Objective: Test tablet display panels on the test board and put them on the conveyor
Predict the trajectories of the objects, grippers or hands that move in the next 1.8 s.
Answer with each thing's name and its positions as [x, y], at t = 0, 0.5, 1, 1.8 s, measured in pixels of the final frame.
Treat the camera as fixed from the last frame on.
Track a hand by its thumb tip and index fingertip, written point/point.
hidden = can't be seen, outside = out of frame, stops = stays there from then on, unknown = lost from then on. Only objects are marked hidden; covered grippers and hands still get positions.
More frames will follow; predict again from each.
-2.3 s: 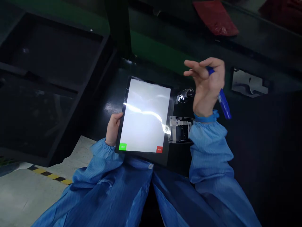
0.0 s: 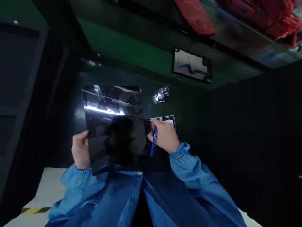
tablet display panel: hidden [99, 120] hidden outside
blue marker pen: [154, 141] [165, 114] stops
right hand: [153, 133]/[153, 131] [163, 99]/[161, 90] [163, 100]/[162, 93] [164, 99]/[163, 93]

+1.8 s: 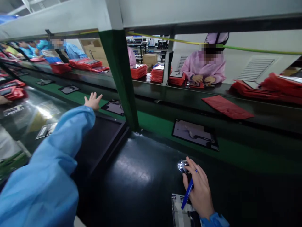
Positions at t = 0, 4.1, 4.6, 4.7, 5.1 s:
tablet display panel: [195, 134] [153, 165] [151, 169] [151, 171] [150, 175]
blue marker pen: [187, 193] hidden hidden hidden outside
left hand: [101, 105]/[102, 96] [133, 182]/[133, 167] unknown

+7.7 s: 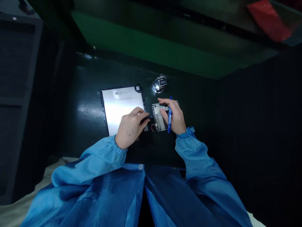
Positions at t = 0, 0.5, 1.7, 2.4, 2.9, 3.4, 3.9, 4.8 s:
tablet display panel: [124, 110] [124, 110] [126, 114] [126, 117] [157, 106] [124, 117] [116, 116] [123, 115]
blue marker pen: [170, 116] [169, 116] [172, 115] [156, 124] [189, 121] [172, 123] [179, 116] [175, 120]
left hand: [148, 118]/[149, 115] [149, 119]/[150, 116] [149, 119]/[149, 112] [96, 134]/[101, 126] [142, 127]/[157, 122] [98, 111]/[117, 112] [87, 114]/[99, 110] [94, 115]/[100, 112]
right hand: [161, 109]/[160, 103] [161, 109]/[159, 105] [155, 112]/[160, 100] [150, 142]/[145, 104] [162, 112]/[164, 83] [151, 107]/[145, 93] [172, 108]/[169, 111] [159, 112]/[167, 90]

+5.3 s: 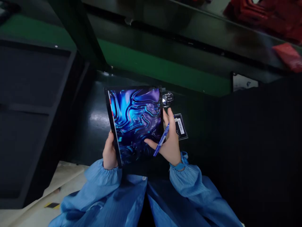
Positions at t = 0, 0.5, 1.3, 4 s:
tablet display panel: [136, 125] [135, 126] [144, 140] hidden
blue marker pen: [161, 140] [168, 140] [210, 172] [171, 103]
left hand: [112, 128]/[123, 124] [110, 128]/[120, 126] [111, 142]/[122, 139] unknown
right hand: [144, 140]/[170, 108] [153, 133]/[172, 107] [188, 165]/[185, 166] [160, 90]/[157, 88]

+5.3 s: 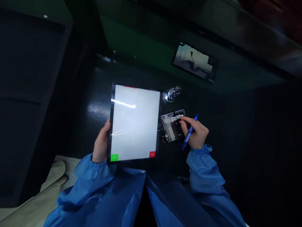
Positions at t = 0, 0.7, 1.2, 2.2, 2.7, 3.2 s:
tablet display panel: [135, 124] [132, 126] [132, 126] [133, 128] [130, 131] hidden
blue marker pen: [190, 132] [182, 127] [182, 127] [182, 122] [180, 106] [177, 109]
left hand: [111, 122]/[117, 117] [109, 123]/[115, 121] [109, 123]/[116, 121] [109, 121]/[116, 114] [101, 128]/[104, 123] unknown
right hand: [182, 121]/[178, 118] [177, 118]/[173, 116] [177, 118]/[173, 116] [170, 119]/[172, 115] [173, 99]/[175, 85] [172, 102]/[173, 89]

